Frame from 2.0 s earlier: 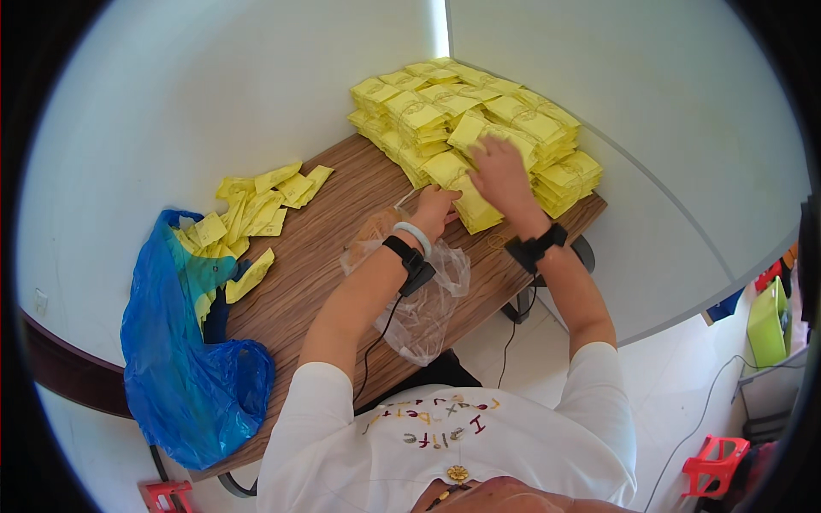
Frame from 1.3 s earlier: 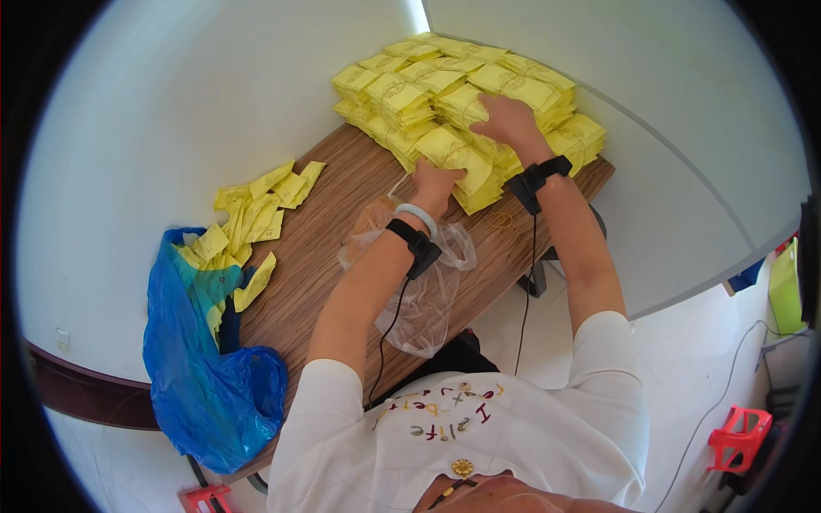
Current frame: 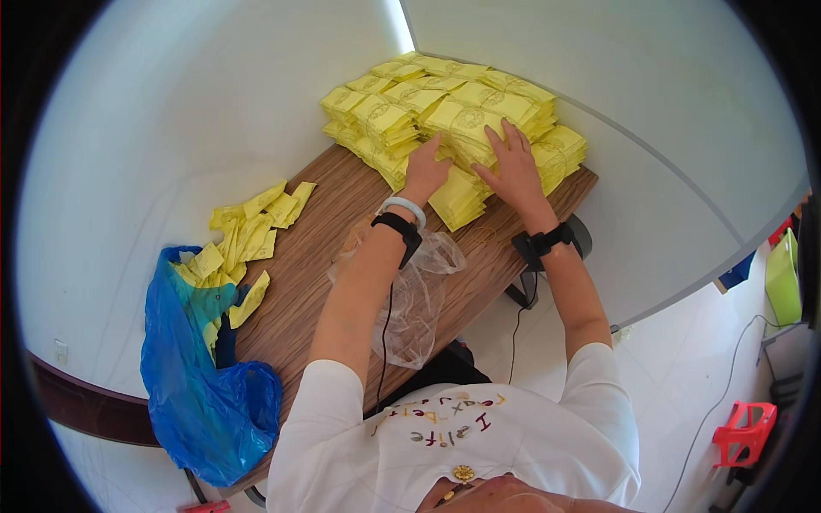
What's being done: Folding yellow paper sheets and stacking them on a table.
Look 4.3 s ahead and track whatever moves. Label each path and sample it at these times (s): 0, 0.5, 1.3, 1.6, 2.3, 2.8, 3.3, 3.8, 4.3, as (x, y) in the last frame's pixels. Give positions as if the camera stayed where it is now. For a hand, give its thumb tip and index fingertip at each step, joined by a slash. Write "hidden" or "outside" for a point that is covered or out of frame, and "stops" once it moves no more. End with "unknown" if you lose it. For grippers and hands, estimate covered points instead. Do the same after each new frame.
clear plastic bag of rubber bands: (404, 287) (404, 287) (404, 287) (404, 287) (416, 230) (386, 245) stops
yellow printed paper sheet: (250, 300) (250, 300) (250, 300) (250, 300) (255, 294) (262, 293) (261, 299) (291, 322) (302, 332)
left hand: (453, 159)/(438, 132) (445, 168)/(444, 138) (392, 169)/(399, 152) (327, 214)/(334, 197) (247, 313)/(240, 302) (289, 295)/(270, 278) (282, 294)/(267, 281) (305, 323)/(302, 316) (314, 333)/(310, 326)
right hand: (478, 165)/(489, 127) (475, 168)/(487, 129) (482, 165)/(496, 127) (441, 240)/(437, 201) (391, 260)/(372, 241) (331, 287)/(323, 276) (352, 312)/(353, 306) (350, 255)/(350, 252) (346, 265)/(344, 261)

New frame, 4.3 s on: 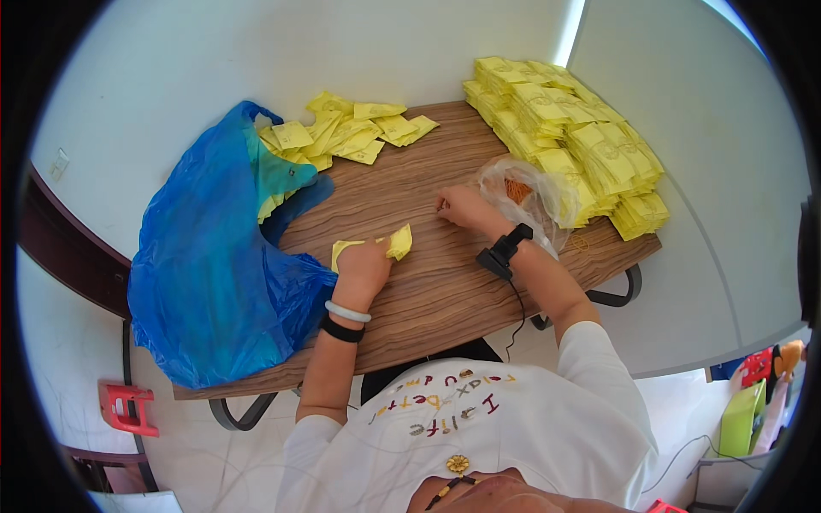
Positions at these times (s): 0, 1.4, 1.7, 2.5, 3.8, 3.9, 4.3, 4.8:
yellow printed paper sheet: (372, 249) (405, 258) (401, 243) (410, 221) (395, 223) (397, 223) (399, 218) (422, 257)
left hand: (386, 255)/(384, 246) (380, 230)/(382, 230) (369, 220)/(375, 222) (385, 231)/(386, 235) (342, 207)/(343, 222) (342, 205)/(342, 223) (353, 208)/(348, 218) (372, 265)/(383, 260)
right hand: (443, 207)/(442, 203) (411, 244)/(405, 241) (418, 231)/(413, 230) (445, 199)/(436, 199) (436, 214)/(426, 206) (438, 211)/(428, 204) (435, 206)/(430, 205) (466, 251)/(459, 253)

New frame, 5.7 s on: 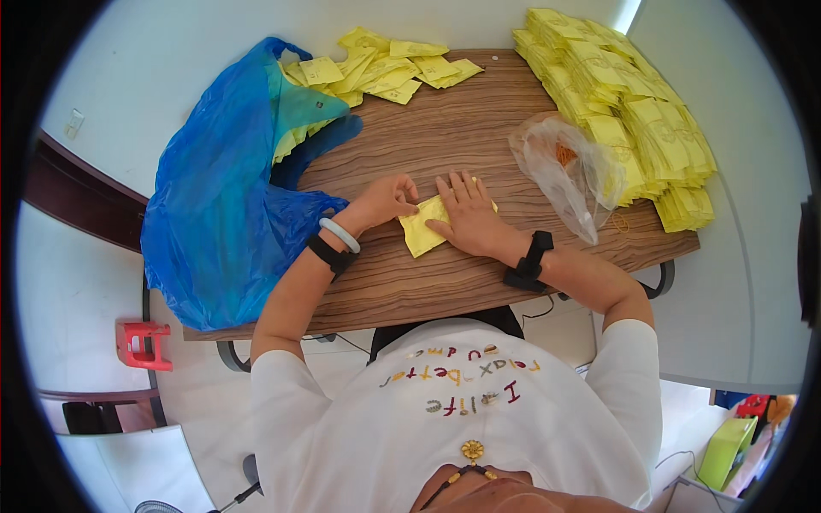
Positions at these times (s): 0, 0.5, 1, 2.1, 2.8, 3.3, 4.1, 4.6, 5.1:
left hand: (416, 211)/(409, 203) (463, 239)/(443, 189) (443, 250)/(436, 203) (455, 248)/(447, 194) (445, 240)/(450, 199) (420, 246)/(411, 193) unknown
right hand: (431, 223)/(441, 180) (433, 225)/(443, 184) (448, 234)/(456, 189) (445, 232)/(456, 189) (445, 219)/(458, 174) (440, 231)/(446, 185) (440, 234)/(446, 189) (441, 238)/(447, 190) (445, 239)/(452, 194)

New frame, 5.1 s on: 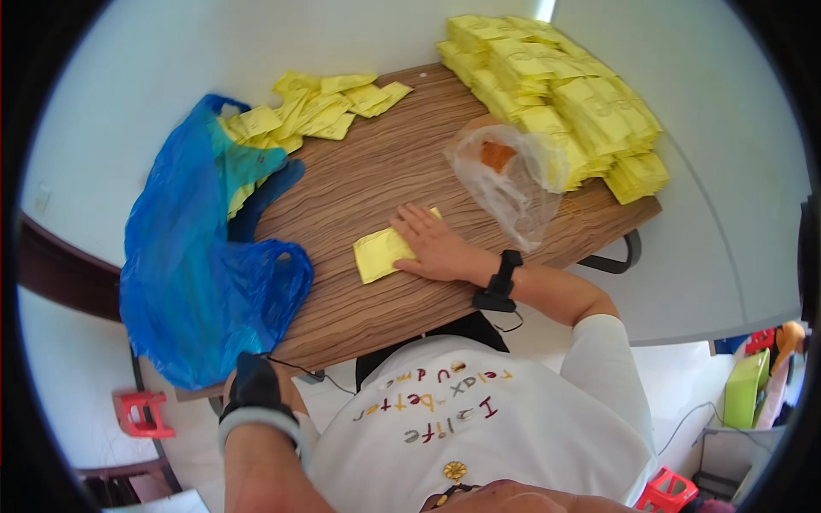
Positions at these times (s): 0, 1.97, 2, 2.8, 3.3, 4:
left hand: outside (403, 271)/(387, 225) (401, 271)/(386, 225) (413, 284)/(380, 214) (412, 286)/(393, 229) (368, 252)/(366, 240)
right hand: (398, 264)/(396, 219) (396, 265)/(395, 216) (397, 264)/(396, 215) (421, 244)/(426, 192) (430, 270)/(426, 219) (439, 230)/(440, 226)

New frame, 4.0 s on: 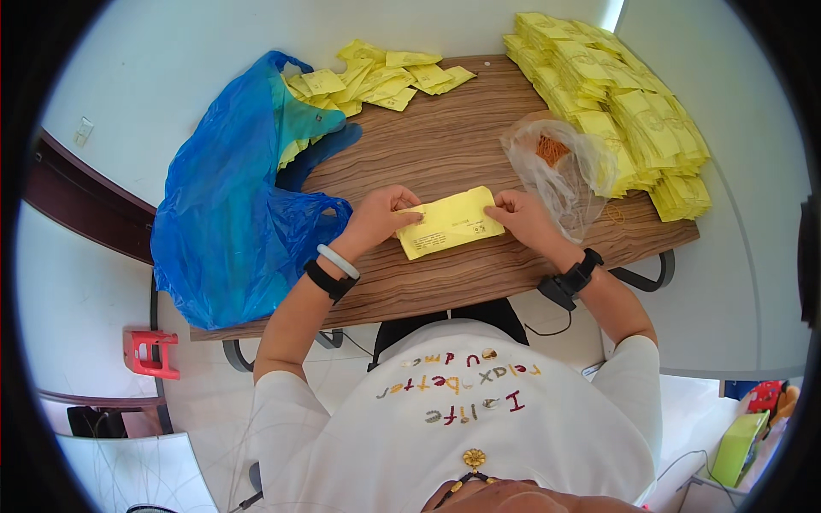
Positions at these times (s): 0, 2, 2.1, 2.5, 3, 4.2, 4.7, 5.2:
left hand: (417, 219)/(417, 208) (394, 248)/(407, 209) (390, 242)/(401, 204) (444, 256)/(445, 208) (436, 252)/(438, 210) (437, 253)/(442, 211) unknown

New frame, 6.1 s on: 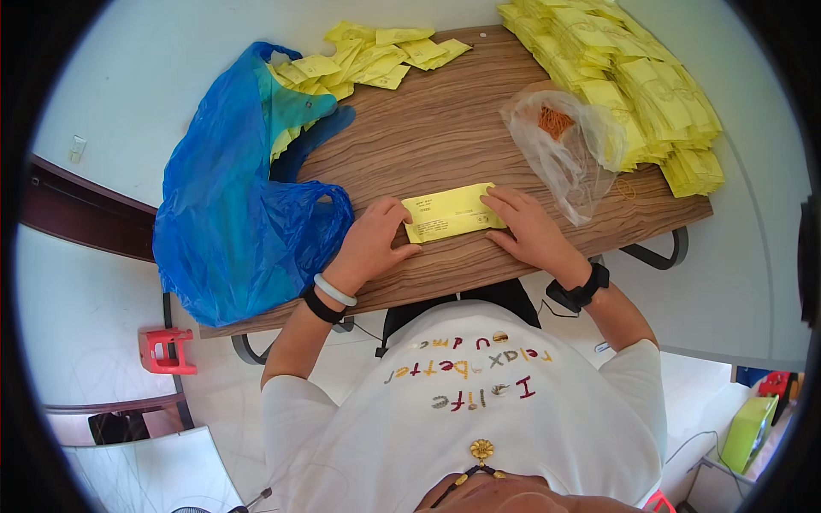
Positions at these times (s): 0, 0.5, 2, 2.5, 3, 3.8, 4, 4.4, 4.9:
bunch of loose yellow papers: (377, 67) (377, 67) (377, 67) (377, 67) (377, 67) (389, 63) (390, 61) (401, 68) (397, 115)
left hand: (412, 245)/(408, 221) (403, 227)/(403, 219) (447, 237)/(454, 191) (442, 217)/(444, 175) (369, 109)/(365, 74) (368, 80)/(377, 52) (373, 81)/(387, 54) (378, 90)/(402, 71) (373, 148)/(398, 125)
right hand: (495, 233)/(487, 199) (496, 231)/(483, 201) (483, 230)/(475, 192) (493, 238)/(489, 195) (517, 235)/(518, 205) (517, 236)/(518, 218) (515, 239)/(516, 221) (516, 233)/(517, 215) (514, 230)/(515, 212)

